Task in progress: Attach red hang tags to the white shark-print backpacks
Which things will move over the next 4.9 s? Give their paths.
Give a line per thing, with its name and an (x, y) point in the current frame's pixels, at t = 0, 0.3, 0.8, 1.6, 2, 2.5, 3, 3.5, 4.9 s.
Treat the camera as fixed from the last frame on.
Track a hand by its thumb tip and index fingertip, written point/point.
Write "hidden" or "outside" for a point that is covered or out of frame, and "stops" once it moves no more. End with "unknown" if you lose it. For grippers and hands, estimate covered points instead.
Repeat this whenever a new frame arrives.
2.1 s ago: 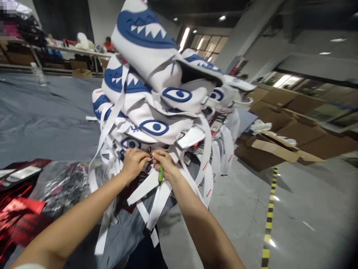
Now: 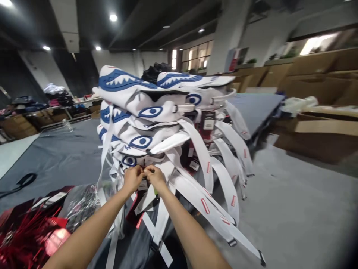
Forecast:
green thread snips: (157, 197) (154, 190) (153, 190) (150, 190) (148, 190) (150, 191) (149, 191) (148, 190) hidden
red hang tag with barcode card: (141, 189) (138, 191) (138, 199) (133, 212) (133, 211) (134, 213) (133, 214) (133, 214) (124, 193)
left hand: (144, 172)/(143, 173) (143, 174)/(145, 174) (141, 173)/(143, 173) (144, 173)/(146, 173) (143, 174)/(146, 173) (143, 174)/(145, 173) (143, 175)/(145, 172) (144, 174)/(145, 172) outside/(6, 258)

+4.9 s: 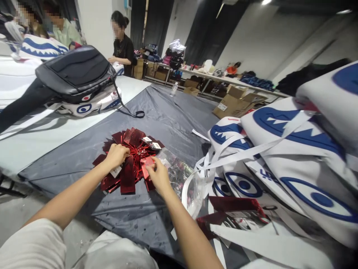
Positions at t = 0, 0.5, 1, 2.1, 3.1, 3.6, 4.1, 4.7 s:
red hang tag with barcode card: (115, 170) (119, 177) (128, 191) (305, 238) (326, 258) outside outside outside
right hand: (147, 166)/(148, 157) (140, 150)/(141, 147) outside/(340, 172) outside outside outside outside outside

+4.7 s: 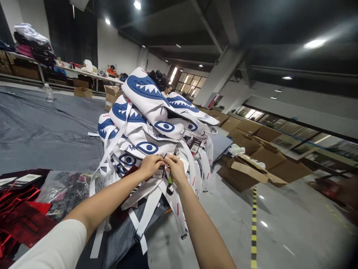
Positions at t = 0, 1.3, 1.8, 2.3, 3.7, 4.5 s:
red hang tag with barcode card: (159, 174) (153, 173) (154, 171) (147, 174) (148, 173) (155, 178)

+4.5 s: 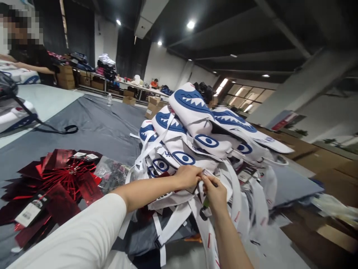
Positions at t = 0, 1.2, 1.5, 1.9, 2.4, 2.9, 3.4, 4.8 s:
green thread snips: (205, 202) hidden hidden (125, 210) hidden hidden hidden (250, 180)
red hang tag with barcode card: hidden (81, 187) (83, 179) (112, 217) (154, 206) (208, 181) (202, 167) (223, 170)
left hand: (206, 179)/(204, 180) (78, 171)/(75, 160) (77, 171)/(78, 163) (81, 163)/(68, 145) (174, 180)/(172, 178) (228, 159)/(223, 161) (226, 149)/(227, 151) (235, 160)/(234, 162)
right hand: (205, 175)/(206, 179) (85, 186)/(80, 183) (83, 184)/(79, 186) (108, 188)/(109, 190) (164, 184)/(162, 188) (246, 165)/(244, 154) (242, 156)/(237, 148) (241, 159)/(243, 160)

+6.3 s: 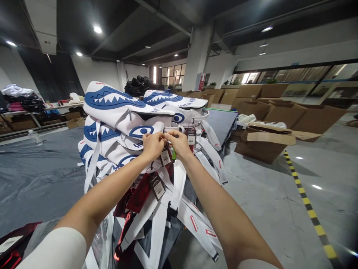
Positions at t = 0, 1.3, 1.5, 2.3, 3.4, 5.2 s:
green thread snips: (174, 153) (173, 155) (173, 155) (174, 158) (175, 164) (156, 231)
left hand: (164, 139)/(165, 141) (164, 140)/(166, 141) (164, 140)/(165, 141) (164, 141)/(164, 142) (164, 142)/(166, 143) (126, 182)/(113, 175)
right hand: (163, 133)/(166, 136) (163, 134)/(167, 137) (163, 134)/(166, 137) (163, 135)/(167, 139) (166, 139)/(168, 142) (125, 219)/(130, 207)

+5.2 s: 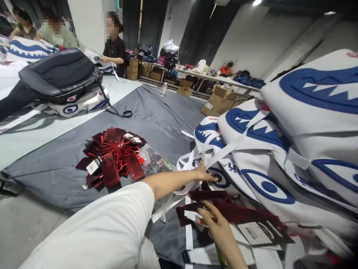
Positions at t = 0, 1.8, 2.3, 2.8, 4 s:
black backpack: (60, 75) (43, 70) (25, 74) (35, 179) (55, 180)
left hand: (223, 185)/(206, 163) (80, 105)/(74, 94) (61, 104)/(62, 105) (67, 229)/(67, 216) (114, 180)/(111, 169)
right hand: (200, 208)/(202, 201) (135, 161)/(135, 159) (136, 159)/(136, 157) (112, 160)/(118, 157) (103, 213)/(112, 201)

